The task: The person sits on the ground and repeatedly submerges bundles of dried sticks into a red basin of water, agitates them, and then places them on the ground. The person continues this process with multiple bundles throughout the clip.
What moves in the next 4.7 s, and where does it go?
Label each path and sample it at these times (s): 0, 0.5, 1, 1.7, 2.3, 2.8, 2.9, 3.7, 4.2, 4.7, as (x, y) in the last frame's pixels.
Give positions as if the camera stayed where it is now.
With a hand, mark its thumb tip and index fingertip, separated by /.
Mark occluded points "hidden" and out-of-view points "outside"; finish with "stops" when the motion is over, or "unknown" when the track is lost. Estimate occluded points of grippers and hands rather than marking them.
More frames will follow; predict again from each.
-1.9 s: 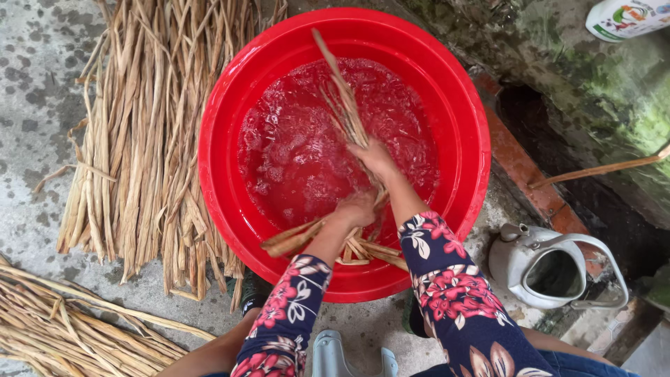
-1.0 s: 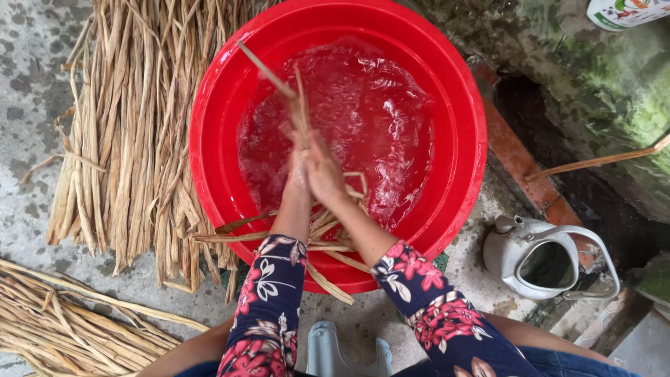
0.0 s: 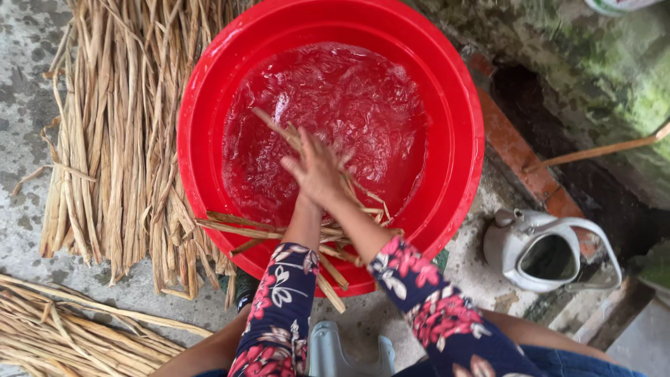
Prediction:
bundle of dried stalks: (330, 194) (344, 193) (319, 80) (327, 108) (323, 119) (326, 123) (329, 117) (312, 126) (321, 118) (326, 114)
left hand: (313, 140)/(336, 133) (325, 137)/(333, 147) (251, 45)/(242, 50) (324, 142)/(330, 135) (325, 157)/(312, 150) (349, 187)/(352, 180) (341, 173)/(341, 164) (335, 183)/(317, 182) (338, 179)/(328, 174) (344, 188)/(342, 177)
right hand: (289, 154)/(300, 127) (329, 131)/(326, 144) (397, 81)/(390, 82) (328, 126)/(323, 128) (355, 144)/(362, 140) (349, 182)/(345, 169) (348, 177)/(344, 162) (348, 213)/(352, 209) (349, 178)/(354, 162) (347, 176)/(352, 166)

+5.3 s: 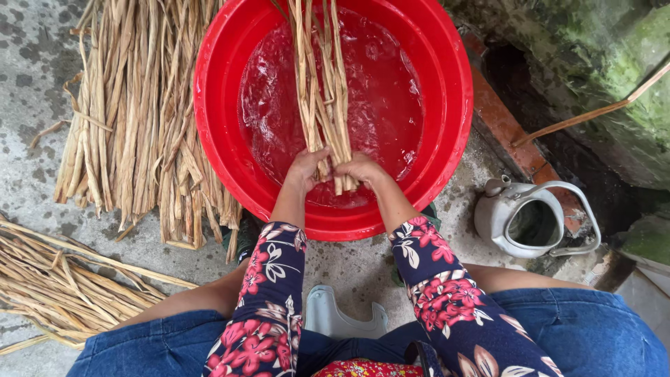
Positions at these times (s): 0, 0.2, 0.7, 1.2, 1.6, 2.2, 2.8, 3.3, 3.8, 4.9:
bundle of dried stalks: (320, 89) (328, 78) (331, 67) (348, 96) (308, 135) (378, 76) (322, 100) (318, 102) (354, 104) (335, 93)
left hand: (328, 146)/(327, 147) (335, 164)/(326, 164) (308, 140)/(306, 139) (346, 154)/(336, 163) (310, 112)/(308, 112) (234, 86)/(248, 106) (312, 130)/(317, 148) (349, 117)/(349, 123) (241, 47)/(257, 51) (334, 136)/(326, 153)
right hand: (335, 171)/(338, 162) (337, 154)/(342, 147) (361, 139)/(367, 143) (338, 186)/(341, 190) (380, 192)/(379, 185) (440, 125)/(438, 114) (339, 172)/(340, 168) (352, 164)/(352, 154) (449, 165)/(452, 154) (363, 157)/(368, 161)

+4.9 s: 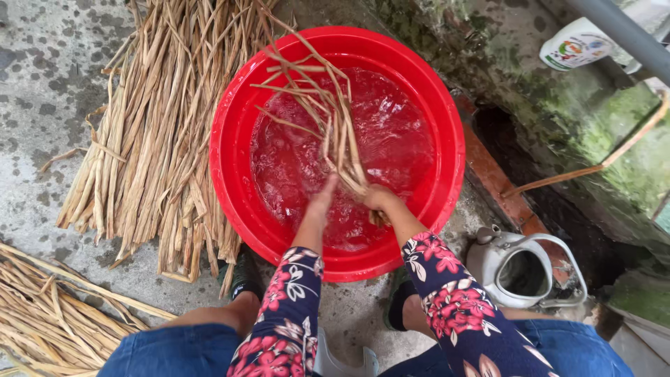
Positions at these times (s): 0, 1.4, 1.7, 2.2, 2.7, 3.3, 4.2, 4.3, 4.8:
bundle of dried stalks: (337, 136) (345, 53) (346, 48) (418, 116) (396, 86) (392, 75) (347, 53) (347, 65) (381, 95)
left hand: (334, 176)/(325, 191) (381, 82)/(374, 86) (364, 92)/(363, 78) (387, 187)/(394, 148) (290, 145)/(302, 110) (251, 125)/(256, 89) (313, 120)/(306, 108) (338, 115)/(334, 110) (343, 102)/(368, 129)
right hand: (360, 197)/(364, 201) (343, 155)/(358, 118) (390, 104)/(387, 82) (491, 27)/(479, 32) (627, 33)/(615, 20) (600, 80)/(643, 4) (508, 47)/(463, 46) (431, 77)/(400, 67) (389, 105)/(380, 85)

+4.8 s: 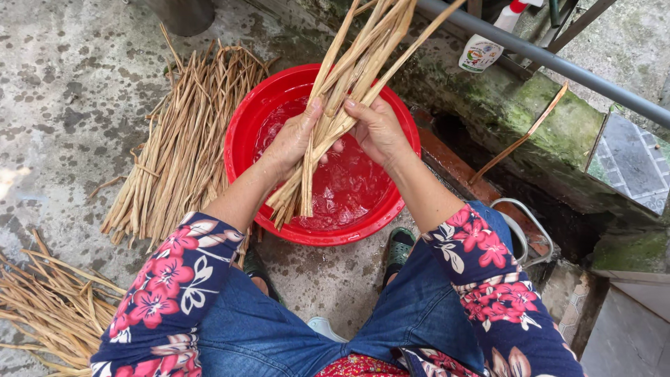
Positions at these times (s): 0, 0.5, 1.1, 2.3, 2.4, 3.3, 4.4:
bundle of dried stalks: (343, 96) (341, 104) (327, 119) (360, 115) (347, 120) (336, 159) (335, 164)
left hand: (316, 99)/(340, 125) (337, 121)/(348, 124) (343, 99)/(348, 89) (344, 155)/(343, 134) (348, 157)/(343, 142) (334, 203)/(323, 200) (341, 206)/(335, 205)
right hand: (350, 102)/(343, 91) (352, 102)/(349, 85) (348, 87)/(344, 67) unknown

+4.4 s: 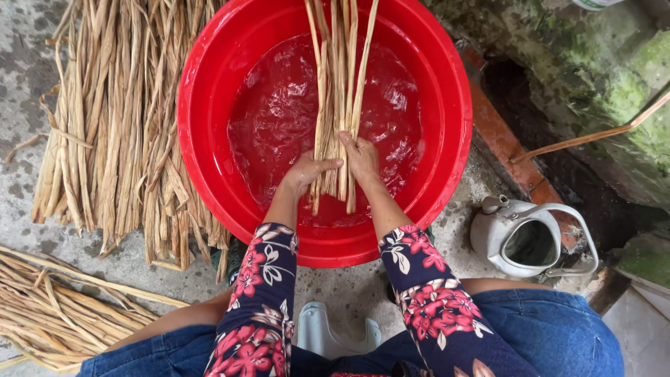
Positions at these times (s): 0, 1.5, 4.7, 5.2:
bundle of dried stalks: (338, 105) (347, 101) outside (104, 280)
left hand: (344, 164)/(335, 156) (297, 180)/(286, 178) outside (191, 296)/(183, 311)
right hand: (342, 134)/(341, 146) (353, 146)/(351, 150) (457, 25)/outside (459, 27)/(453, 6)

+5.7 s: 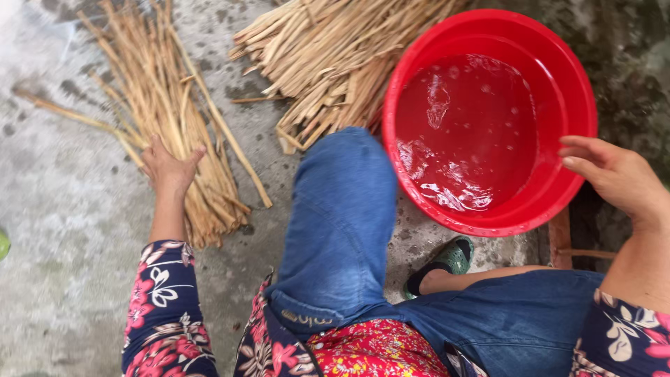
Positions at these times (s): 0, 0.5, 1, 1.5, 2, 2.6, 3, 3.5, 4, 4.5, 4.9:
bundle of dried stalks: hidden hidden (333, 43) (317, 30) outside outside (518, 25) outside (503, 59) (433, 108) (436, 100)
single bent dried stalk: hidden hidden hidden hidden hidden hidden (529, 94) (596, 133) (565, 120) (458, 142) (463, 129)
left hand: (204, 152)/(151, 136) (315, 86)/(303, 61) (317, 92)/(293, 63) (307, 81)/(289, 60) (306, 6)/outside (552, 10)/outside (564, 52)/(562, 19) outside (560, 72)/(570, 22) (414, 136)/(382, 108) (418, 155)/(396, 162)
right hand: (569, 162)/(567, 143) (570, 196)/(567, 175) (558, 210)/(561, 195) (553, 198)/(556, 175) (562, 188)/(562, 161) (532, 135)/(530, 109) (511, 127)/(506, 115) (588, 147)/(586, 130) (614, 103)/(617, 86) (467, 172)/(471, 174) (420, 149)/(412, 152)

